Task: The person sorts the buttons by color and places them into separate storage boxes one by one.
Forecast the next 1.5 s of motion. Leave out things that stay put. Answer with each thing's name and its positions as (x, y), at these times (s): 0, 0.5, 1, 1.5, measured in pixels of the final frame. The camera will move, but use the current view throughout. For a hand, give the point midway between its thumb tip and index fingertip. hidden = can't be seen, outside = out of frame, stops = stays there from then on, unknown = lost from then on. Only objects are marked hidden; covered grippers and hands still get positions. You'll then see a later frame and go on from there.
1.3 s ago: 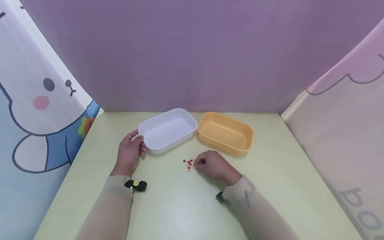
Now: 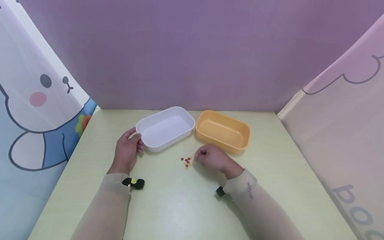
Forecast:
small yellow button: (194, 159) (198, 145) (202, 136) (207, 131)
right hand: (195, 158) (198, 145) (202, 137) (207, 130)

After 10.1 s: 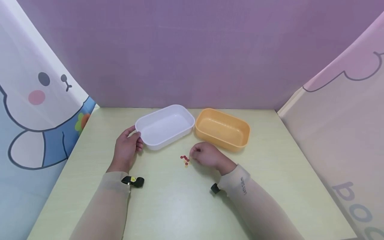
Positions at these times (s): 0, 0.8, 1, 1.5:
small yellow button: (190, 156) (198, 139) (202, 132) (213, 124)
right hand: (190, 155) (197, 139) (201, 132) (212, 124)

